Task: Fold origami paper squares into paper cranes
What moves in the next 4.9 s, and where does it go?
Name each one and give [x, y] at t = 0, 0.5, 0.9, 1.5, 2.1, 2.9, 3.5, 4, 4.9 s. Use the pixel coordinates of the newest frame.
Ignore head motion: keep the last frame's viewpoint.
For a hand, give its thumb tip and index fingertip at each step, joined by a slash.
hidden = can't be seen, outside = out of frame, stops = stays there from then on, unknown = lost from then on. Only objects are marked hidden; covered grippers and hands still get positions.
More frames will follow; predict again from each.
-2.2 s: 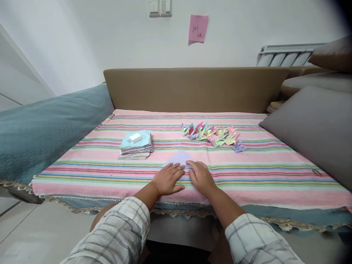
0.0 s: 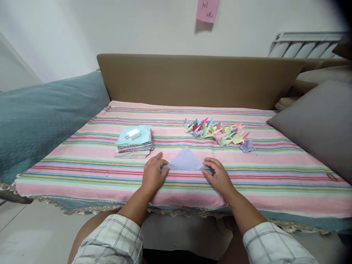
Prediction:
lavender origami paper: [186, 161] [185, 172] [186, 165] [185, 172] [184, 169] [181, 161] [181, 159] [182, 161] [183, 171]
left hand: [167, 168]/[168, 165] [167, 170]/[168, 171] [193, 194]/[195, 183] [168, 176]/[174, 176] [167, 175]/[166, 170] [164, 166]/[164, 158] [190, 196]/[191, 174] [164, 181]/[164, 171] [160, 173]/[166, 172]
right hand: [204, 170]/[202, 164] [203, 171]/[201, 173] [203, 167]/[201, 168] [203, 177]/[195, 169] [204, 176]/[199, 169] [201, 166]/[205, 168] [194, 174]/[187, 167] [207, 171]/[203, 168] [209, 172]/[199, 172]

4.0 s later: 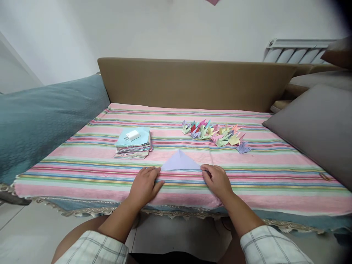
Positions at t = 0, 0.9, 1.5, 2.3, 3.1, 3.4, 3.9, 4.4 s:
lavender origami paper: [180, 162] [182, 171] [181, 168] [181, 165] [180, 164] [183, 172] [185, 170] [184, 169]
left hand: [163, 181]/[163, 172] [159, 174]/[164, 172] [164, 174]/[166, 167] [168, 159]/[164, 165] [176, 171]/[173, 163] [178, 177]/[179, 171] [179, 178]/[180, 172] [178, 182]/[180, 172]
right hand: [205, 171]/[201, 168] [206, 173]/[197, 172] [198, 173]/[194, 169] [197, 162]/[195, 158] [183, 173]/[181, 167] [183, 173]/[181, 166] [188, 171]/[186, 173] [182, 175]/[181, 172]

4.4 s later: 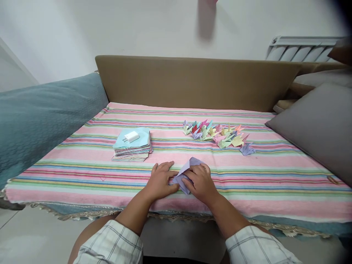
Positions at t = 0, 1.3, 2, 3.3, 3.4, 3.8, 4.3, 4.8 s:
lavender origami paper: [186, 172] [187, 176] [186, 180] [187, 183] [187, 183] [186, 181] [186, 175] [183, 175]
left hand: [179, 186]/[181, 175] [179, 180]/[179, 172] [178, 179]/[179, 166] [180, 182]/[185, 169] [180, 182]/[184, 169] [176, 182]/[180, 173] [190, 201]/[195, 187] [188, 193]/[191, 192]
right hand: [184, 179]/[183, 175] [208, 164]/[197, 153] [199, 169]/[188, 164] [194, 178]/[185, 171] [194, 178]/[185, 171] [197, 180]/[193, 178] [194, 179]/[195, 180] [193, 178]/[184, 176]

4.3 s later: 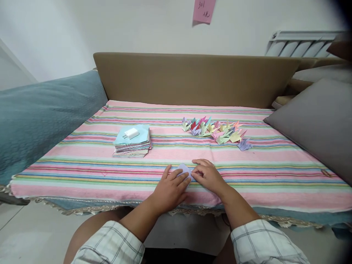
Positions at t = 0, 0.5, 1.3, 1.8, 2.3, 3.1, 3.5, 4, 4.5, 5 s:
lavender origami paper: [184, 170] [182, 170] [179, 167] [178, 168] [178, 168] [177, 169] [178, 169] [179, 167] stops
left hand: [188, 194]/[193, 181] [187, 186]/[189, 186] [169, 168]/[172, 167] [166, 169]/[171, 164] [167, 170]/[172, 166] [173, 172]/[174, 173] [173, 172]/[176, 170] [181, 174]/[180, 168] [182, 178]/[182, 172] [182, 175]/[184, 167]
right hand: [193, 174]/[193, 175] [191, 173]/[183, 171] [189, 170]/[184, 169] [186, 171]/[185, 168] [186, 171]/[185, 168] [183, 172]/[181, 167] [184, 172]/[181, 166] [184, 172]/[182, 165] [184, 172]/[182, 166] [186, 171]/[184, 168]

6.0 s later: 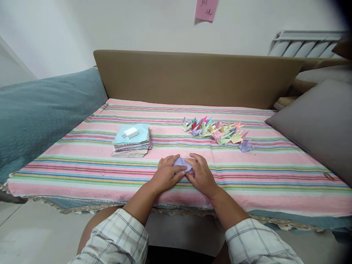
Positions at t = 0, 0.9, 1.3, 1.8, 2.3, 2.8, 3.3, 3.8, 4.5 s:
left hand: [184, 173]/[187, 169] [181, 176]/[178, 172] [183, 178]/[181, 168] [184, 178]/[183, 165] [178, 171]/[177, 172] [176, 171]/[175, 172] [175, 171]/[170, 173] [174, 167]/[175, 162] [178, 170]/[179, 164]
right hand: [188, 171]/[185, 160] [189, 174]/[186, 171] [184, 177]/[186, 173] [185, 176]/[184, 174] [187, 172]/[187, 175] [185, 171]/[187, 176] [184, 171]/[186, 176] [183, 172]/[184, 172] [184, 171]/[184, 172]

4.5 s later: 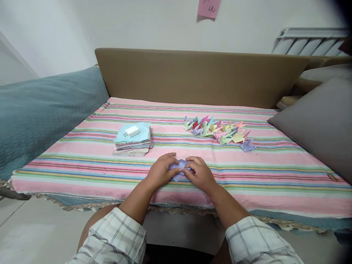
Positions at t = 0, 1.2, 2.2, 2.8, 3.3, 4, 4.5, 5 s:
left hand: [179, 169]/[179, 163] [177, 168]/[174, 168] [174, 169]/[170, 167] [166, 168]/[168, 167] [169, 168]/[167, 167] [156, 162]/[160, 157] [174, 183]/[183, 172] [175, 184]/[185, 173]
right hand: [185, 170]/[185, 171] [192, 170]/[194, 172] [189, 174]/[181, 174] [182, 176]/[179, 174] [180, 175]/[178, 174] [180, 176]/[179, 175] [185, 174]/[182, 171] [192, 176]/[182, 173]

